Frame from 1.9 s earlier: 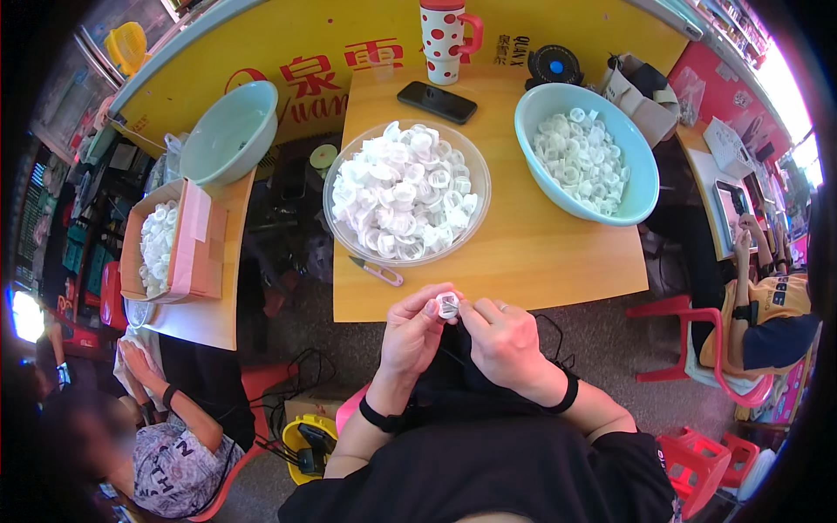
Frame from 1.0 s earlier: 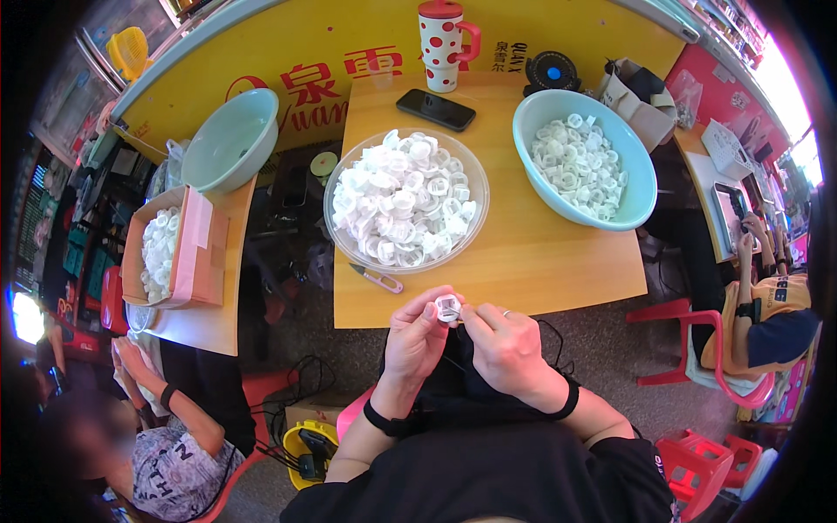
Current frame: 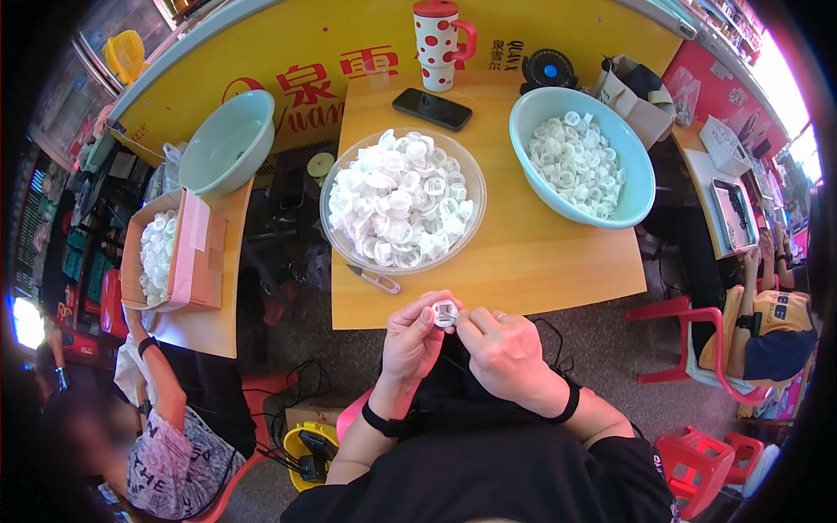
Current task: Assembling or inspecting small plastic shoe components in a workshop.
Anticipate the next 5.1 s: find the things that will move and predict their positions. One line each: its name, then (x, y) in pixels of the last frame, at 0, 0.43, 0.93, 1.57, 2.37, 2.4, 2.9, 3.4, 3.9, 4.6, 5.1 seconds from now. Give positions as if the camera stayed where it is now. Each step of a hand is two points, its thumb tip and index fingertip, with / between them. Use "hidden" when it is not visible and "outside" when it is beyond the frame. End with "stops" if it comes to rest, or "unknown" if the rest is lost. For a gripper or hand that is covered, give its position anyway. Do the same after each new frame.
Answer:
left hand: (426, 310)/(445, 293) (426, 311)/(443, 294) (442, 308)/(457, 293) (436, 303)/(462, 298) (441, 300)/(458, 291) (442, 301)/(459, 293) (435, 300)/(454, 292) stops

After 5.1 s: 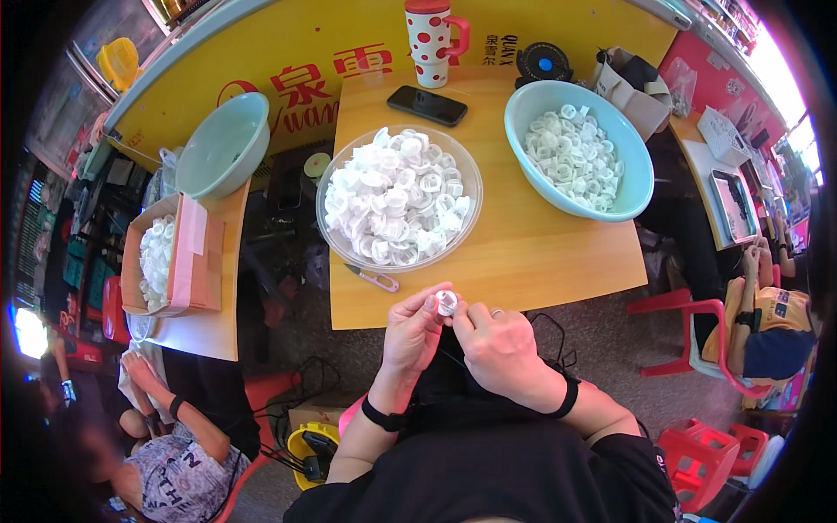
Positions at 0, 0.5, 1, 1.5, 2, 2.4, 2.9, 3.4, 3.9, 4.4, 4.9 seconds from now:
small white round plastic part: hidden hidden hidden hidden (468, 283) (470, 292) (466, 292) (457, 292) (452, 292) stops
thin metal pick tool: (452, 310) hidden hidden hidden (498, 286) (514, 290) (506, 294) (475, 288) (463, 295) (460, 300) (459, 305)
left hand: (430, 299)/(446, 287) (440, 297)/(449, 274) (425, 287)/(437, 267) (439, 291)/(447, 271) (445, 295)/(466, 279) (453, 289)/(468, 291) (452, 294)/(455, 272) (447, 295)/(455, 276) (443, 300)/(445, 275) stops
right hand: (469, 331)/(467, 314) (464, 319)/(458, 292) (535, 160)/(540, 127) (412, 210)/(401, 196) (486, 278)/(469, 262) (488, 291)/(481, 274) (481, 292)/(473, 284) (474, 297)/(471, 288) (480, 320)/(471, 289) (478, 324)/(471, 296) (477, 327)/(470, 301)

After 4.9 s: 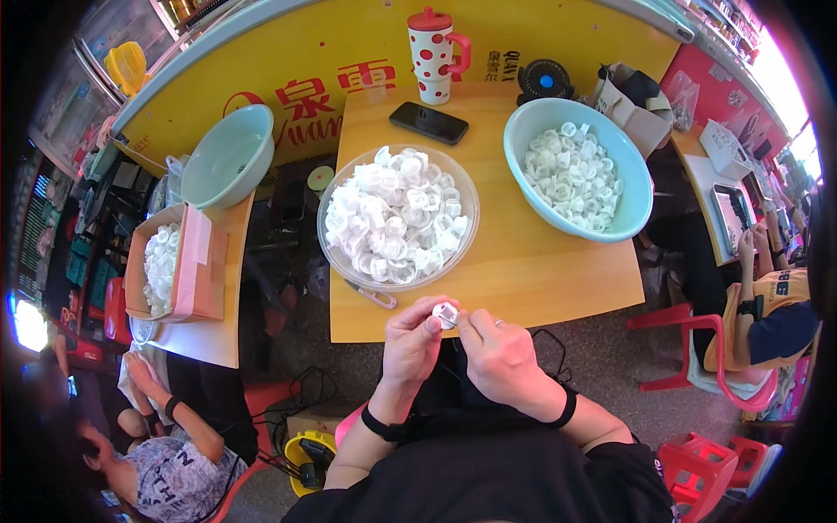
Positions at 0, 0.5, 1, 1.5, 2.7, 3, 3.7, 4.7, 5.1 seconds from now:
left hand: (439, 323)/(443, 299) (438, 326)/(444, 305) (440, 327)/(447, 309) (424, 306)/(444, 297) (427, 313)/(442, 302) (426, 315)/(443, 305) (418, 310)/(439, 301) (422, 315)/(436, 302) (417, 316)/(429, 300)
right hand: (471, 344)/(465, 319) (475, 348)/(473, 321) (475, 347)/(480, 325) (482, 333)/(483, 327) (477, 338)/(473, 329) (475, 337)/(476, 331) (486, 342)/(486, 334) (472, 344)/(472, 335) (463, 351)/(463, 341)

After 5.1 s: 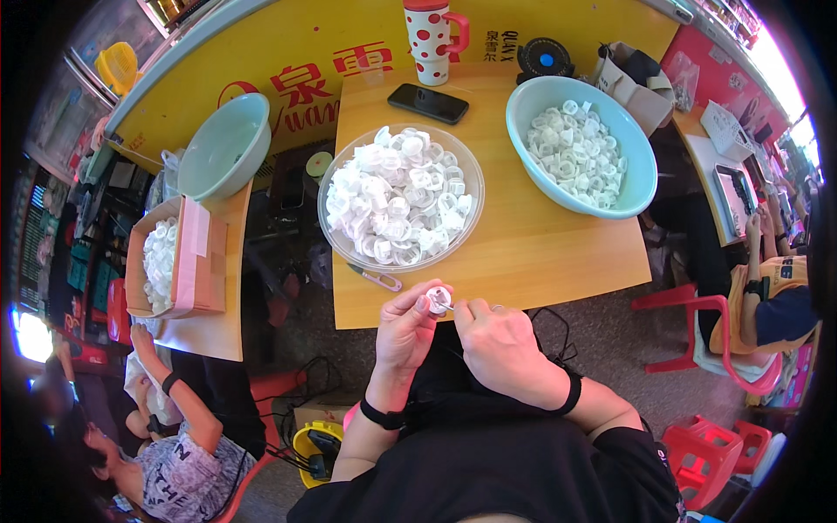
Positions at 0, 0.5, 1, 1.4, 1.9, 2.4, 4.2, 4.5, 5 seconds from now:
thin metal pick tool: (450, 307) (446, 308) (447, 306) (447, 303) hidden hidden (496, 279) (475, 297) (469, 300)
left hand: (423, 299)/(435, 282) (429, 306)/(433, 285) (418, 303)/(426, 283) (422, 302)/(431, 283) (445, 303)/(453, 277) (432, 288)/(444, 273) (452, 306)/(452, 278) stops
right hand: (472, 333)/(472, 323) (465, 330)/(469, 317) (470, 328)/(474, 321) (469, 323)/(473, 318) (451, 323)/(443, 293) (467, 228)/(461, 203) (492, 294)/(488, 285) (498, 312)/(482, 289) (490, 317)/(482, 292)

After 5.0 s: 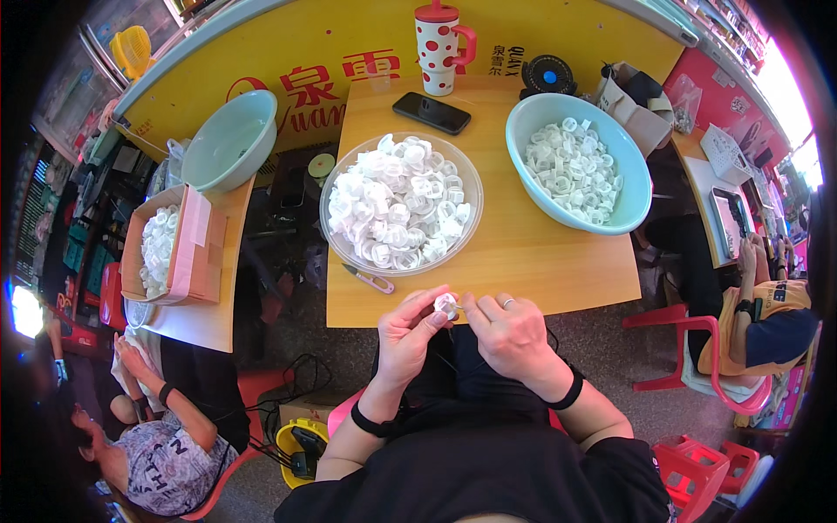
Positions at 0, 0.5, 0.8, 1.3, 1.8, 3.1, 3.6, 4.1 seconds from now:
right hand: (479, 324)/(472, 299) (479, 324)/(475, 299) (476, 323)/(471, 298) (469, 321)/(469, 300) (472, 327)/(467, 308) (469, 325)/(470, 319) (478, 325)/(474, 301) (474, 326)/(471, 303)

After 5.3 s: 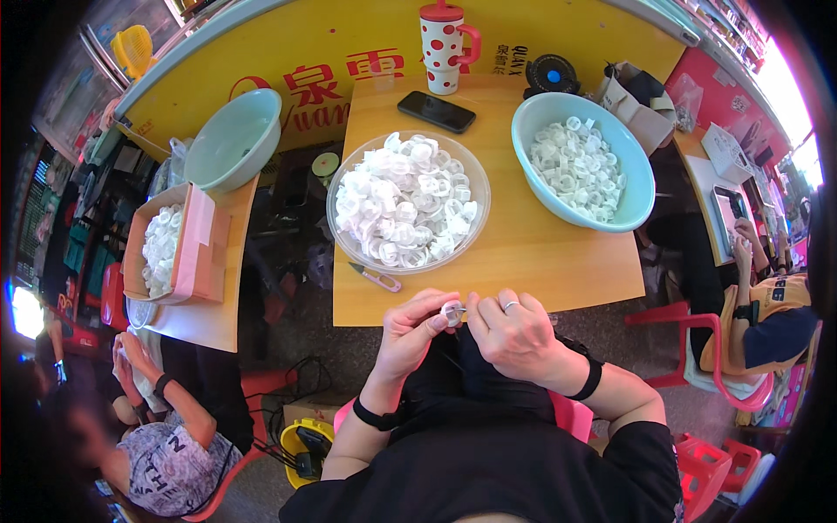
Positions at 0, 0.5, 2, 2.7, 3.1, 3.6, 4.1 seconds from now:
small white round plastic part: (452, 312) (446, 316) (449, 314) (483, 308) hidden hidden hidden
left hand: (446, 320)/(456, 298) (445, 325)/(452, 301) (445, 322)/(449, 293) (453, 314)/(458, 279) (445, 298)/(453, 278) (451, 308)/(458, 286) (445, 312)/(448, 284)
right hand: (485, 324)/(481, 300) (480, 324)/(474, 302) (482, 326)/(475, 318) (485, 317)/(487, 302) (487, 215)/(486, 198) (457, 215)/(454, 209) (466, 328)/(461, 309)

